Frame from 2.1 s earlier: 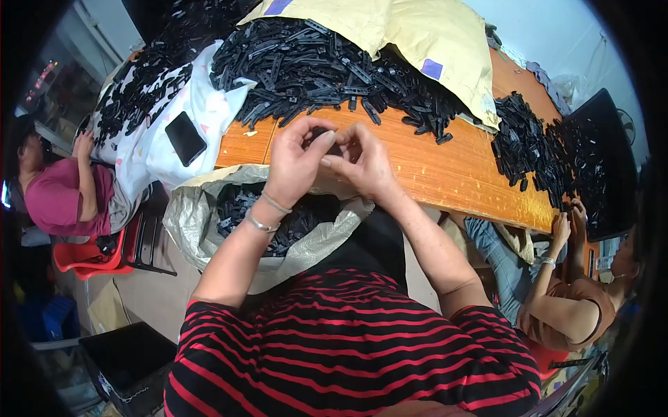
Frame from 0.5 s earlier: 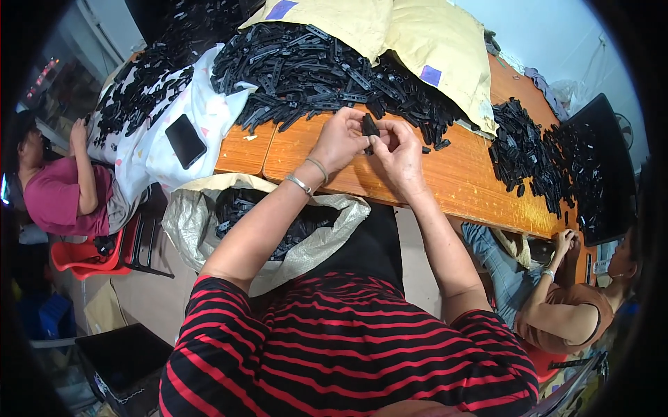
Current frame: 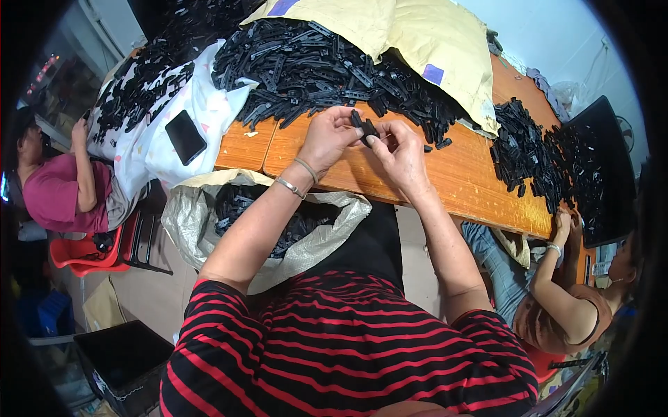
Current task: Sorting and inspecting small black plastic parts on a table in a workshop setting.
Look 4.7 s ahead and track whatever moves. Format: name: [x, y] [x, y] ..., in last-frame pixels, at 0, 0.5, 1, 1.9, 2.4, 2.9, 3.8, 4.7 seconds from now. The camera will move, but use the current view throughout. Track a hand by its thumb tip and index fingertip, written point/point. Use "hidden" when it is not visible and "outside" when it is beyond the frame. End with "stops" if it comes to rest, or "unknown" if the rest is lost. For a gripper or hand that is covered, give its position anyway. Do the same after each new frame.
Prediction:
long black plastic clip part: hidden hidden hidden hidden [354, 124] [352, 124] [351, 137] [342, 138]
short black plastic clip part: hidden hidden hidden hidden [376, 129] [363, 130] [358, 138] [348, 142]
left hand: [362, 130]/[361, 115] [370, 132]/[368, 109] [367, 144]/[367, 127] [322, 107]/[326, 97] [358, 132]/[359, 123] [359, 138]/[361, 123] [362, 141]/[361, 130] [333, 124]/[346, 123]
right hand: [373, 139]/[379, 131] [373, 135]/[378, 128] [357, 149]/[368, 143] [410, 143]/[421, 140] [378, 134]/[380, 127] [366, 139]/[372, 132] [353, 144]/[360, 126] [343, 150]/[352, 137]

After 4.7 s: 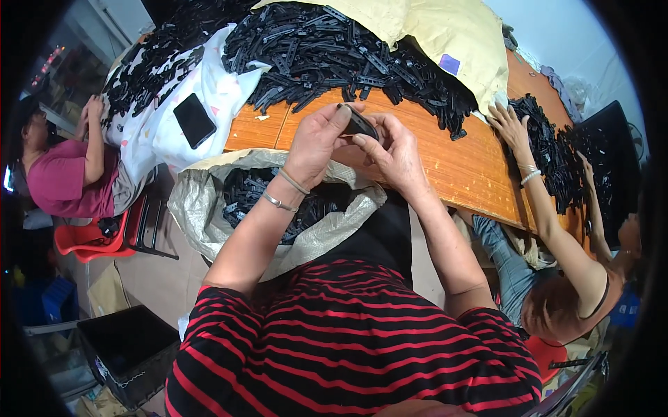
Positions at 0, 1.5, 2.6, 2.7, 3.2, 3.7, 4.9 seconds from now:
long black plastic clip part: hidden hidden hidden hidden [349, 106] [349, 122] [367, 119]
short black plastic clip part: hidden hidden hidden hidden [408, 111] [393, 134] [398, 99]
left hand: [349, 109]/[361, 109] [351, 129]/[355, 119] [271, 199]/[277, 181] [282, 192]/[287, 174] [341, 100]/[349, 95] [341, 114]/[341, 112] [376, 132]/[376, 115]
right hand: [357, 136]/[366, 123] [364, 139]/[370, 125] [450, 131]/[462, 121] [446, 131]/[458, 118] [408, 117]/[408, 102] [390, 137]/[393, 131] [390, 97]/[396, 95]

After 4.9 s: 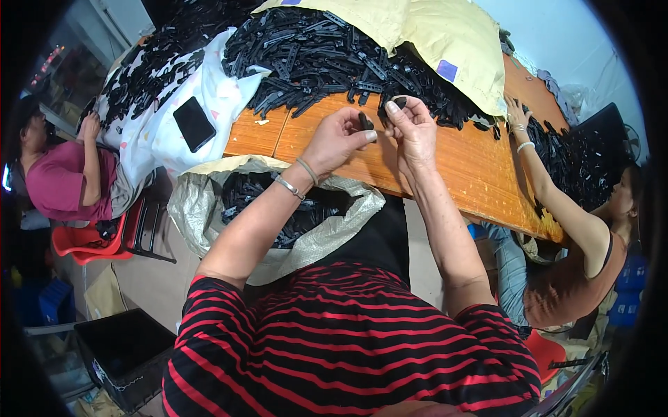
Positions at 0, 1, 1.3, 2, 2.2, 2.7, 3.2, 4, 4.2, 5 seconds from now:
long black plastic clip part: [365, 124] [354, 125] [354, 127] [332, 147] hidden hidden hidden hidden hidden hidden
short black plastic clip part: [397, 104] [370, 128] [366, 132] [337, 150] hidden hidden hidden hidden hidden hidden
long black plastic clip part: hidden hidden hidden hidden hidden hidden [322, 113] [336, 123] stops
short black plastic clip part: hidden hidden hidden hidden hidden hidden [402, 122] [350, 120] stops
left hand: [374, 137]/[374, 120] [364, 135]/[365, 115] [368, 137]/[366, 111] [348, 148]/[349, 145] [319, 184]/[317, 186] [305, 110]/[300, 104] [316, 114]/[310, 109] [342, 129]/[337, 109] [345, 130]/[338, 109] [349, 129]/[339, 106]
right hand: [389, 103]/[395, 101] [371, 137]/[374, 124] [369, 140]/[376, 123] [342, 169]/[356, 156] [357, 158]/[366, 153] [392, 129]/[394, 117] [395, 140]/[395, 129] [363, 120]/[361, 110] [358, 127]/[357, 116] [356, 129]/[354, 114]

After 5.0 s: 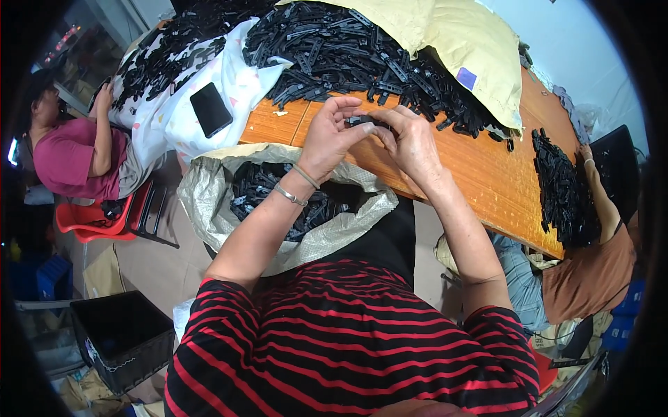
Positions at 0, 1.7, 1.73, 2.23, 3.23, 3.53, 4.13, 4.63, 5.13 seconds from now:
long black plastic clip part: hidden [329, 98] [329, 98] [332, 104] [363, 112] [361, 111] [367, 117] [334, 164] hidden
short black plastic clip part: hidden [426, 122] [424, 120] [414, 135] [377, 116] [376, 116] [372, 120] [337, 168] hidden
left hand: [368, 127]/[360, 103] [309, 125]/[312, 118] [312, 115]/[316, 107] [326, 97]/[328, 94] [370, 120]/[370, 107] [369, 118]/[368, 103] [374, 127]/[372, 109] [339, 144]/[343, 147] [313, 105]/[312, 96]
right hand: [374, 127]/[374, 113] [423, 128]/[431, 118] [423, 127]/[430, 117] [407, 138]/[411, 130] [376, 126]/[383, 119] [375, 126]/[382, 119] [374, 131]/[380, 112] [345, 167]/[354, 155] [417, 122]/[416, 114]

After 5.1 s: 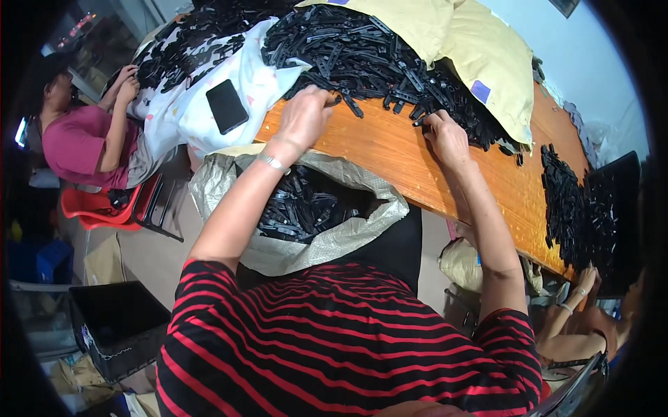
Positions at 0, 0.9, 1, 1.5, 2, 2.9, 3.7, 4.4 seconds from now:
long black plastic clip part: [332, 101] [337, 121] [337, 122] [359, 121] [360, 125] [366, 119] stops
short black plastic clip part: [426, 125] [411, 147] [411, 148] [379, 121] [375, 128] [379, 120] stops
left hand: [329, 108]/[328, 100] [329, 124]/[326, 116] [329, 124]/[326, 116] [364, 130]/[366, 116] [368, 135]/[370, 118] [366, 125]/[365, 107] stops
right hand: [430, 132]/[430, 124] [417, 150]/[421, 142] [417, 153]/[420, 141] [387, 129]/[389, 117] [379, 133]/[380, 122] [377, 126]/[376, 110] [377, 128]/[376, 109] [370, 133]/[378, 115]

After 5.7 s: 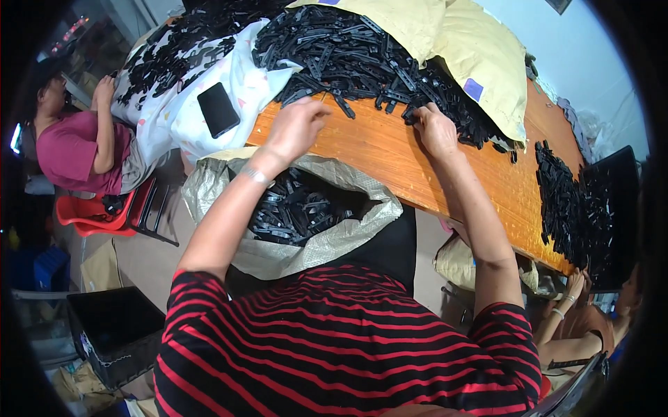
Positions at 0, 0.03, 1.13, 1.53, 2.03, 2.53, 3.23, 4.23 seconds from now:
long black plastic clip part: [343, 106] [343, 106] [370, 124] [368, 122] [366, 117] [362, 121] hidden hidden
short black plastic clip part: [411, 118] [410, 117] [378, 118] [379, 121] [379, 121] [368, 124] hidden hidden
left hand: [318, 125]/[324, 114] [323, 120]/[328, 110] [371, 127]/[370, 104] [366, 124]/[367, 111] [371, 127]/[370, 106] [370, 131]/[370, 108] [337, 136]/[338, 135] [387, 113]/[386, 100]
right hand: [417, 120]/[418, 115] [417, 121]/[418, 116] [378, 125]/[381, 117] [382, 130]/[384, 121] [378, 130]/[383, 123] [366, 138]/[375, 122] [397, 130]/[402, 129] [399, 121]/[401, 116]

